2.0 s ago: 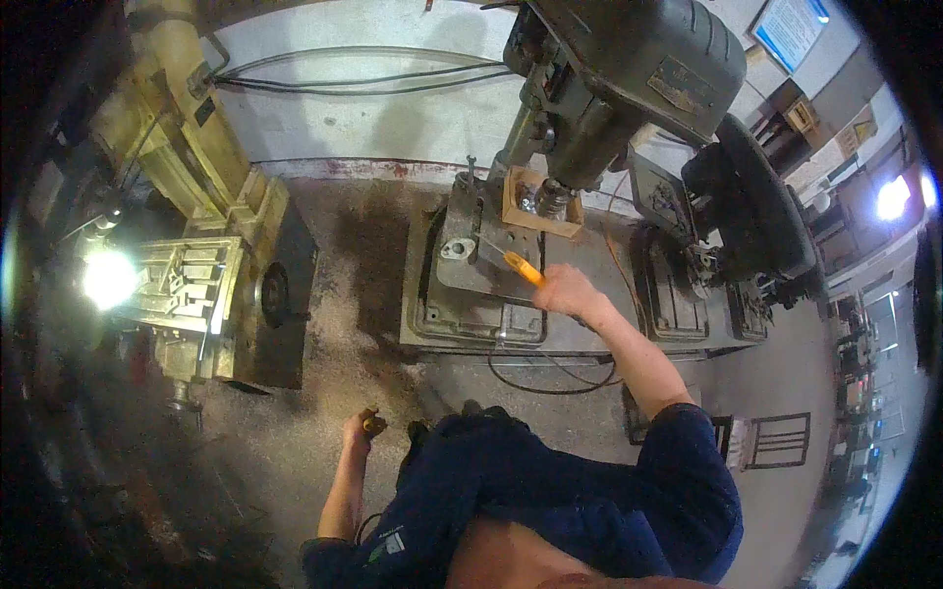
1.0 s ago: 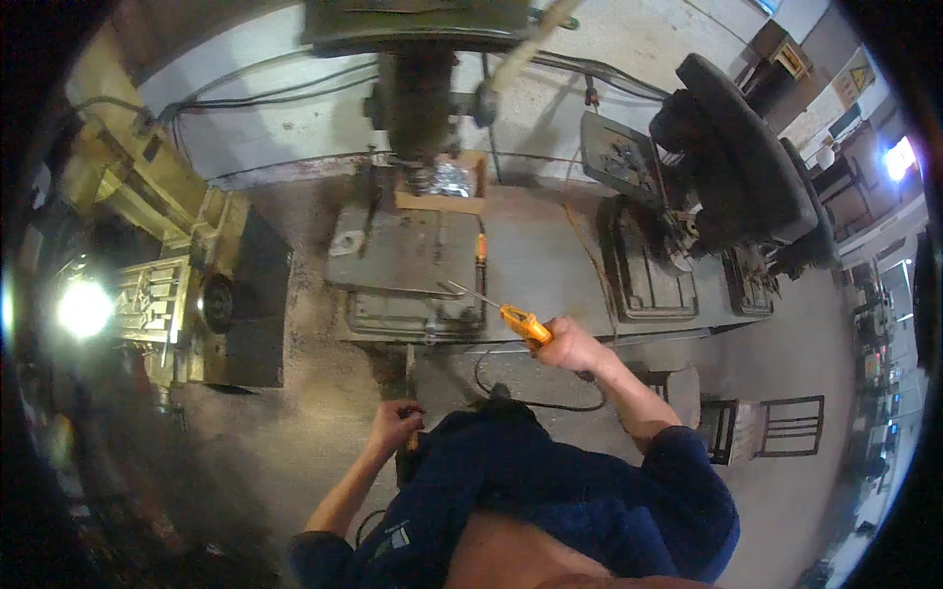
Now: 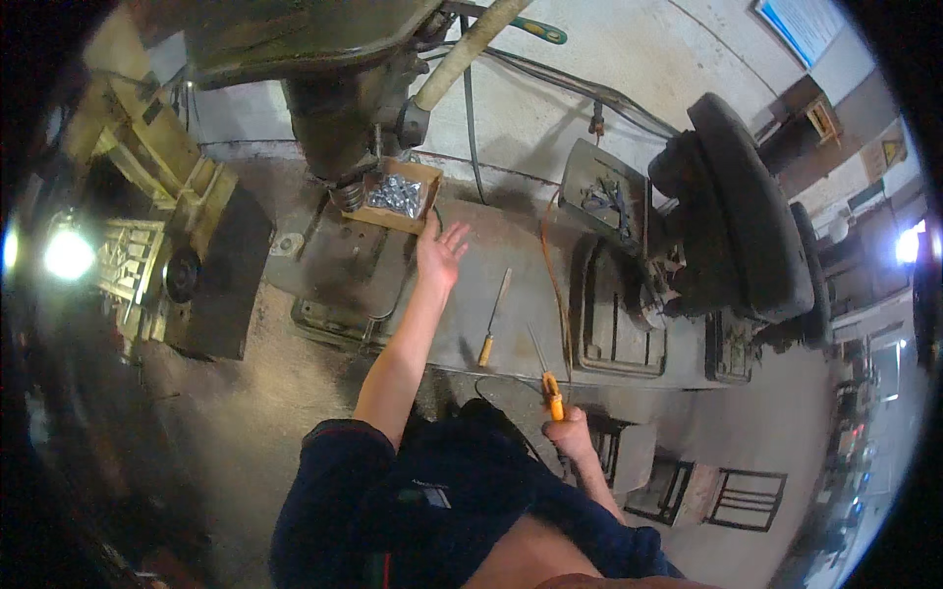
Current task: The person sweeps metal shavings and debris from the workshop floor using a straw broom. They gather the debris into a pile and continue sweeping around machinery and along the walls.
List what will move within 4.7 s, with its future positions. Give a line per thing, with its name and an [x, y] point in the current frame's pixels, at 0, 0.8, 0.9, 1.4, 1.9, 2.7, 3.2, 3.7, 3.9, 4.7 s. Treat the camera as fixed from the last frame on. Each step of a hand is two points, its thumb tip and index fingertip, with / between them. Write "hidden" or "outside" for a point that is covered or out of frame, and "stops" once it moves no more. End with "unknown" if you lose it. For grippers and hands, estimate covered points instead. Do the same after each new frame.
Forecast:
orange air blow gun: [553, 395] [568, 343] [569, 332] [487, 227] [414, 227] [479, 282] [340, 282] [364, 212] [344, 228] [387, 255]
cardboard box of metal parts: [395, 194] [406, 210] [408, 212] [406, 349] [291, 483] [285, 483] [288, 483] [291, 506] [286, 505] [287, 498]
left hand: [430, 216]/[443, 223] [406, 235]/[408, 231] [400, 240]/[402, 236] [389, 388]/[400, 378] [308, 515]/[310, 510] [306, 522]/[303, 511] [308, 520]/[307, 513] [313, 538]/[309, 523] [308, 537]/[308, 526] [304, 529]/[303, 516]
right hand: [549, 425]/[551, 415] [579, 367]/[573, 356] [581, 356]/[570, 344] [506, 247]/[515, 249] [436, 250]/[451, 249] [494, 302]/[502, 299] [364, 295]/[375, 279] [378, 233]/[393, 226] [366, 251]/[379, 238] [408, 277]/[423, 266]

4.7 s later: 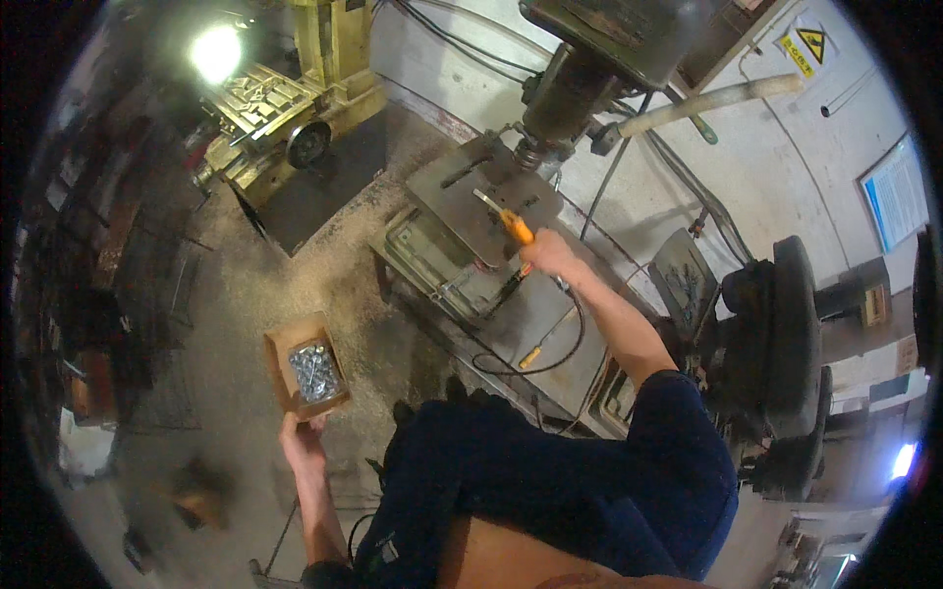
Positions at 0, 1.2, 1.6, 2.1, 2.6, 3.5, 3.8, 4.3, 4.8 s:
orange air blow gun: [516, 227] [472, 195] [485, 181] [479, 209] [553, 282] [427, 377] [453, 378] [560, 368] [584, 324]
cardboard box of metal parts: [308, 368] [326, 361] [311, 381] [299, 392] [306, 382] [357, 345] [351, 351] [401, 361] [460, 378]
left hand: [294, 411]/[299, 400] [310, 404]/[315, 400] [299, 424]/[305, 415] [291, 433]/[297, 425] [291, 424]/[298, 415] [337, 382]/[341, 379] [333, 386]/[340, 378] [361, 385]/[371, 381] [432, 394]/[436, 386]
right hand: [525, 252]/[537, 252] [489, 218]/[499, 216] [491, 209]/[504, 202] [494, 229]/[506, 223] [566, 307]/[574, 306] [463, 400]/[466, 389] [485, 394]/[490, 385] [559, 393]/[564, 391] [559, 333]/[562, 334]

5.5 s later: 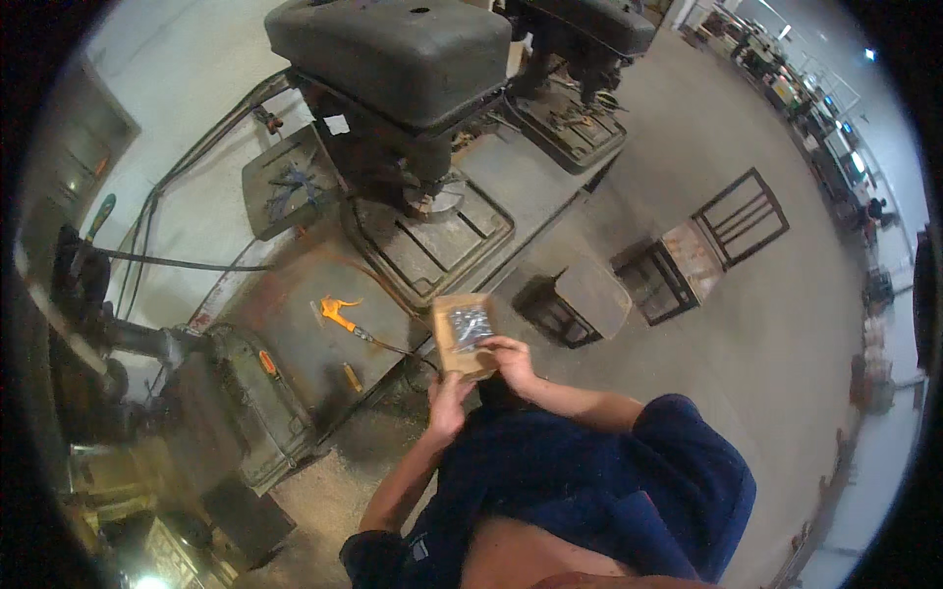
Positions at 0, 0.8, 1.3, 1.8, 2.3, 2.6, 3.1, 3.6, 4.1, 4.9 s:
cardboard box of metal parts: [466, 334] [543, 182] [529, 182] [529, 182] [529, 182] hidden hidden hidden hidden hidden
left hand: [456, 371]/[460, 362] [444, 440]/[437, 442] [465, 432]/[455, 428] [442, 524]/[438, 521] [384, 574]/[382, 570] outside [326, 585]/[324, 581] [365, 566]/[363, 561] [338, 555]/[338, 553] [327, 548]/[326, 547]
right hand: [494, 354]/[482, 347] [559, 181]/[556, 185] [542, 205]/[545, 208] [451, 418]/[444, 416] [357, 473]/[354, 474] [313, 513]/[310, 513] [300, 511]/[301, 510] [289, 478]/[289, 476] [275, 452]/[274, 452] [262, 450]/[260, 445]

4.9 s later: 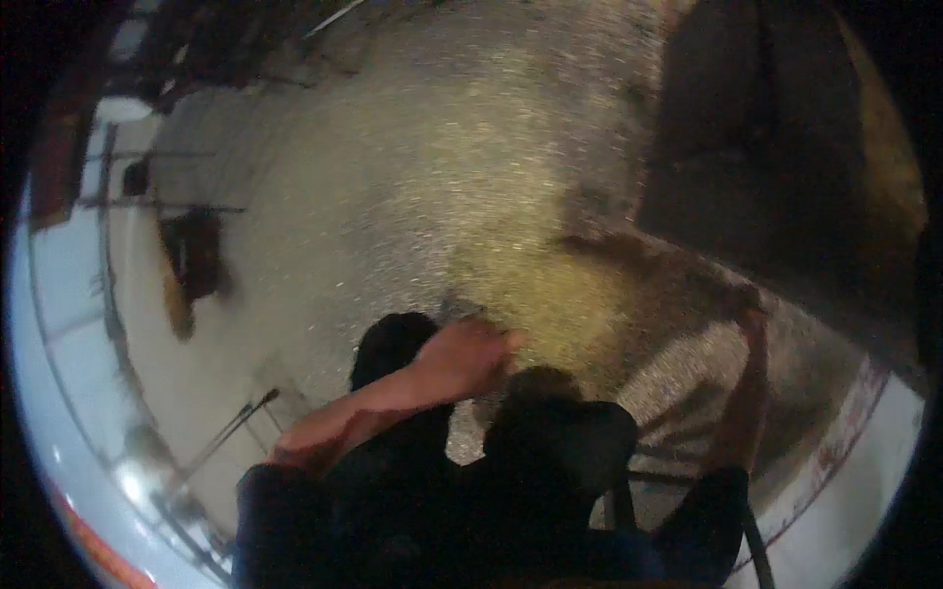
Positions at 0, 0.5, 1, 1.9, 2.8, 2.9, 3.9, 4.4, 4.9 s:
small oval metal flange: [747, 299] [762, 304] [628, 504] hidden hidden hidden hidden hidden hidden
straw broom: [172, 287] [172, 287] [172, 287] [172, 287] [172, 287] [172, 287] [172, 287] [172, 287] [180, 262]
left hand: [504, 363]/[513, 342] [524, 395]/[539, 369] [391, 525]/[405, 507] [229, 477]/[247, 462] [197, 469]/[204, 458] [198, 460]/[205, 450] [185, 450]/[190, 442] [171, 457]/[179, 453] [131, 456]/[141, 455]
right hand: [749, 317]/[753, 315] [798, 334]/[785, 307] [668, 525]/[644, 487] unknown

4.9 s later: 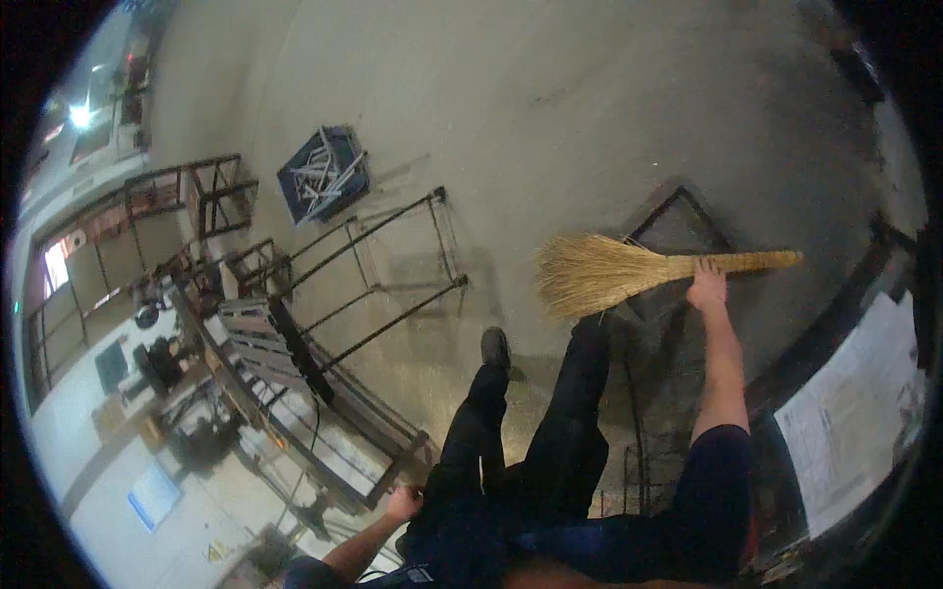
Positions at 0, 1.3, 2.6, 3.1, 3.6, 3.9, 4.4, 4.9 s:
straw broom: [656, 268] [465, 441] [301, 442] [224, 424] [239, 433] [236, 441] [240, 435] [233, 428]
left hand: [421, 495]/[423, 489] [437, 479]/[440, 471] outside [227, 539]/[223, 539] [223, 454]/[223, 442] [225, 446]/[228, 441] [243, 460]/[247, 458] [243, 462]/[247, 459]
right hand: [698, 288]/[700, 257] [511, 473]/[505, 455] [293, 452]/[294, 440] [218, 434]/[211, 427] [221, 431]/[225, 434] [229, 436]/[233, 437] [240, 436]/[238, 435] [237, 429]/[238, 428]

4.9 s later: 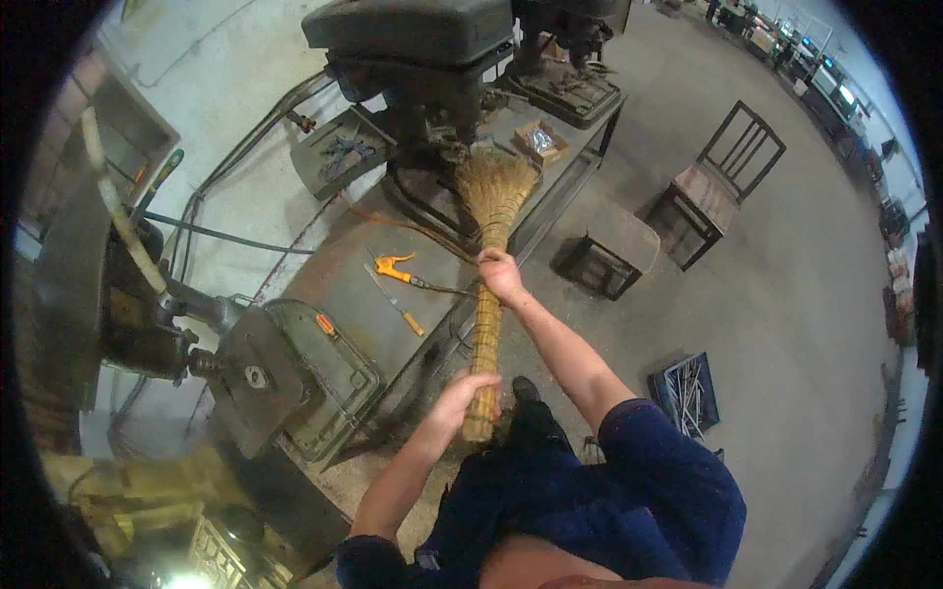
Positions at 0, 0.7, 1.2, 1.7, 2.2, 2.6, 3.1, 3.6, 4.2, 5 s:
straw broom: [491, 261] [518, 263] [522, 258] [419, 284] [489, 321] [491, 397] [479, 460] [392, 529] [339, 499] [283, 474]
left hand: [496, 387]/[494, 389] [507, 385]/[506, 385] [516, 373]/[517, 376] [451, 413]/[451, 412] [469, 443]/[465, 440] [438, 494]/[435, 488] [449, 521]/[449, 508] outside/[396, 581] [326, 587]/[327, 579] outside
right hand: [485, 272]/[483, 267] [507, 268]/[507, 265] [510, 264]/[509, 265] [418, 298]/[414, 297] [487, 319]/[484, 317] [502, 392]/[492, 375] [458, 447]/[457, 457] [392, 527]/[393, 527] [340, 503]/[336, 496] [284, 471]/[288, 475]

